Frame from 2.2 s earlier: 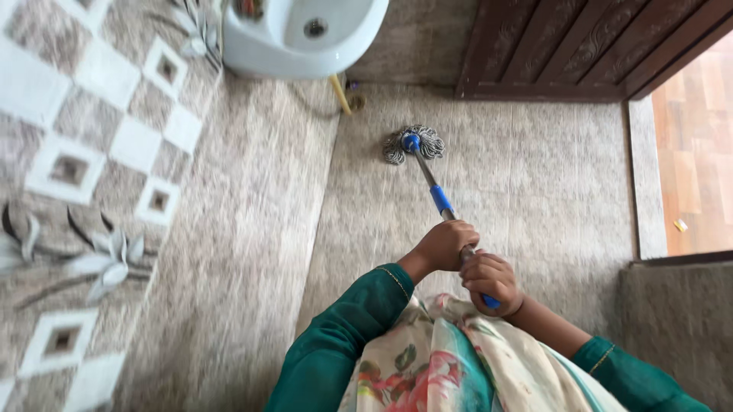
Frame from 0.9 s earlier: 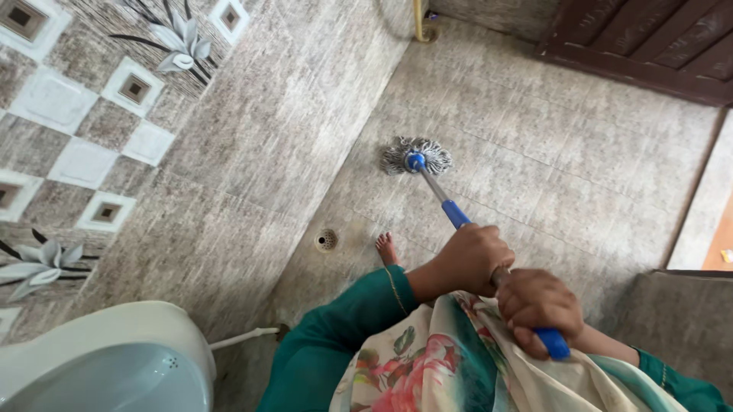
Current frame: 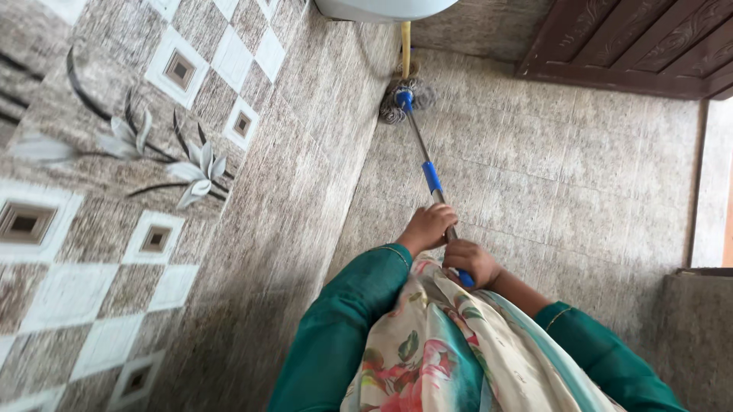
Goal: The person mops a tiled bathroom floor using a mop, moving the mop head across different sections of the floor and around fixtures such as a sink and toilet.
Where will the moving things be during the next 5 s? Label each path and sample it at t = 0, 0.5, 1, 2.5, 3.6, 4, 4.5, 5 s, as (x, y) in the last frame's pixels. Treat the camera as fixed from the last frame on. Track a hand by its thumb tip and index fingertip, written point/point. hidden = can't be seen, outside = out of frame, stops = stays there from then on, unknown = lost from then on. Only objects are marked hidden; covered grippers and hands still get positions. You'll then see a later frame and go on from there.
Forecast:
string mop with blue and steel handle: (432, 176) (502, 257) (530, 293) (579, 346) (617, 219) (658, 347) (700, 411) outside
left hand: (453, 229)/(453, 221) (536, 292)/(537, 291) (568, 349)/(553, 340) (576, 403)/(582, 397) (568, 272)/(580, 268) (613, 394)/(627, 386) outside (684, 346)/(697, 346)
right hand: (447, 266)/(447, 266) (554, 348)/(551, 352) outside outside (558, 317)/(568, 307) outside outside outside

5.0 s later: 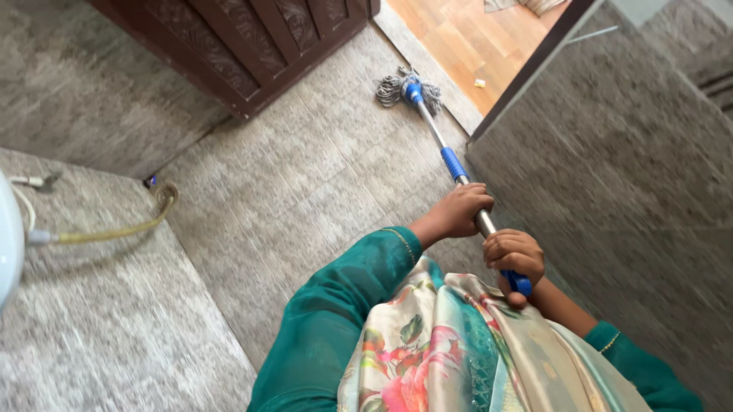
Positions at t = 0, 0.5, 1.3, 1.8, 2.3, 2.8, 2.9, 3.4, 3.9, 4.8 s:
string mop with blue and steel handle: (452, 164) (439, 133) (512, 263) (443, 160) (399, 113) (427, 185) (442, 222) (446, 324) (342, 214) (369, 236)
left hand: (479, 217)/(482, 211) (461, 185)/(457, 180) (547, 298)/(548, 286) (474, 206)/(471, 199) (417, 160)/(422, 158) (462, 210)/(457, 205) (485, 239)/(476, 235) (507, 327)/(501, 320) (408, 224)/(399, 218) (421, 217)/(412, 219)
right hand: (518, 298)/(496, 265) (477, 250)/(464, 224) outside/(618, 392) (505, 282)/(490, 255) (422, 215)/(417, 200) (497, 274)/(485, 263) (537, 317)/(520, 305) outside (430, 304)/(429, 292) (460, 294)/(455, 294)

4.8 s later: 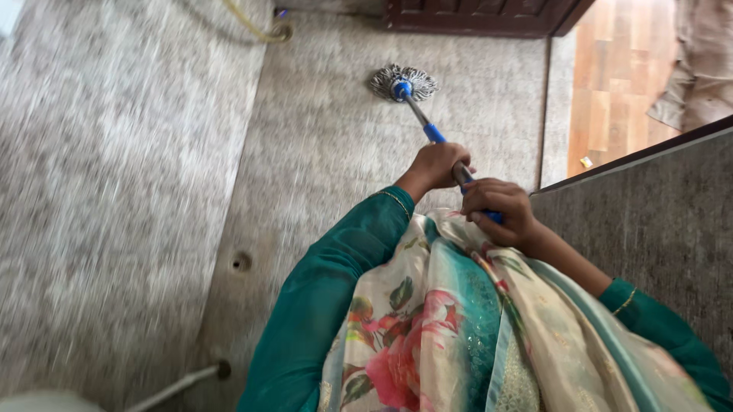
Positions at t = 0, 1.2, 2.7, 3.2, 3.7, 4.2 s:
string mop with blue and steel handle: (434, 135) (355, 43) (311, 102) (340, 131) (317, 184) (280, 130)
left hand: (474, 171)/(464, 168) (401, 117)/(405, 96) (384, 172)/(378, 152) (391, 199)/(388, 192) (398, 244)/(395, 224) (351, 188)/(346, 182)
right hand: (475, 215)/(470, 214) (386, 109)/(383, 108) (351, 165)/(346, 162) (380, 221)/(370, 208) (379, 259)/(370, 257) (315, 209)/(307, 206)

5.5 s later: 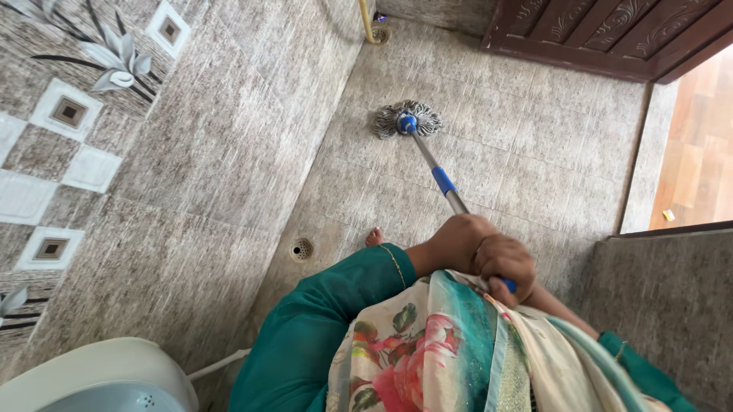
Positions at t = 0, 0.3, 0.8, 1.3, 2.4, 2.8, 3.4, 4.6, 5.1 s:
string mop with blue and steel handle: (443, 181) (437, 149) (414, 76) (435, 75) (510, 76) (518, 6) outside (551, 27) (672, 32)
left hand: (495, 261)/(490, 247) (486, 242)/(489, 227) (453, 162)/(456, 153) (475, 146)/(476, 138) (592, 137)/(596, 118) (623, 44)/(610, 34) outside (595, 29)/(586, 23) (707, 16)/(690, 20)
right hand: (490, 268)/(485, 273) (483, 252)/(476, 251) (443, 158)/(439, 157) (473, 145)/(470, 144) (652, 139)/(610, 141) outside/(633, 12) outside outside outside

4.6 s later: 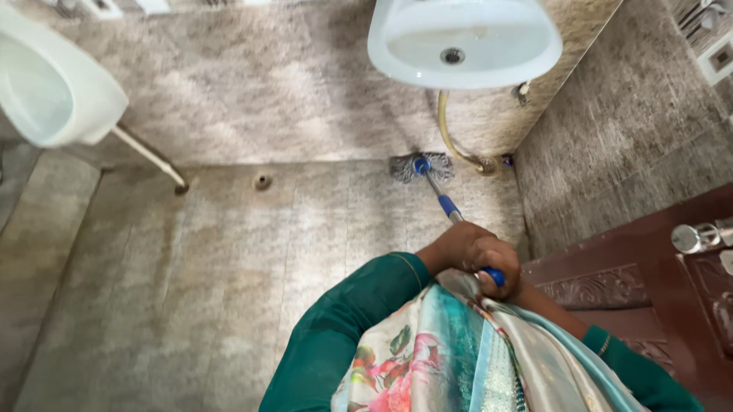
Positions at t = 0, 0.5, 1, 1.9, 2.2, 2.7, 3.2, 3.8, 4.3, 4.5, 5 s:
string mop with blue and steel handle: (448, 206) (434, 289) (419, 288) (388, 207) (389, 250) (358, 208) (330, 172) (336, 220) (329, 209) (334, 204) (329, 225)
left hand: (492, 264)/(497, 254) (503, 345)/(498, 332) (472, 353)/(471, 343) (450, 261)/(444, 250) (476, 291)/(468, 280) (447, 254)/(436, 246) (394, 217)/(385, 210) (426, 217)/(416, 205) (411, 178)/(398, 172) (407, 174)/(394, 171) (394, 202)/(387, 202)
right hand: (482, 273)/(479, 269) (493, 390)/(490, 379) (487, 409)/(477, 390) (446, 281)/(444, 277) (487, 316)/(472, 314) (453, 264)/(449, 266) (393, 218)/(386, 212) (408, 201)/(408, 202) (405, 169)/(406, 169) (399, 168)/(400, 168) (399, 201)/(391, 203)

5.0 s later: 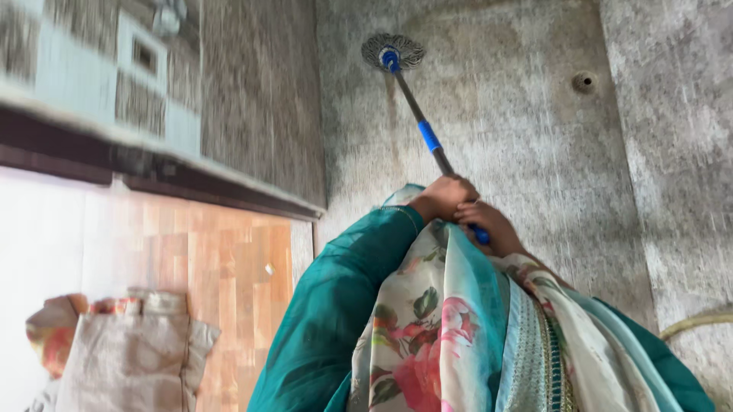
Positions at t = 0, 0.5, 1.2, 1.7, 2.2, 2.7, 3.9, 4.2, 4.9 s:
string mop with blue and steel handle: (429, 136) (377, 201) (315, 184) (308, 135) (353, 173) (387, 224) (522, 218) (573, 271) (522, 194)
left hand: (468, 211)/(468, 203) (473, 274)/(472, 249) (403, 246)/(399, 228) (380, 187)/(381, 180) (431, 231)/(428, 226) (453, 316)/(470, 294) (549, 275)/(554, 264) (620, 333)/(650, 314) (497, 276)/(505, 268)
right hand: (463, 231)/(460, 222) (472, 289)/(464, 287) (375, 274)/(368, 274) (352, 203)/(354, 205) (401, 240)/(401, 247) (429, 374)/(426, 361) (557, 309)/(555, 311) (671, 398)/(665, 392) (499, 300)/(498, 301)

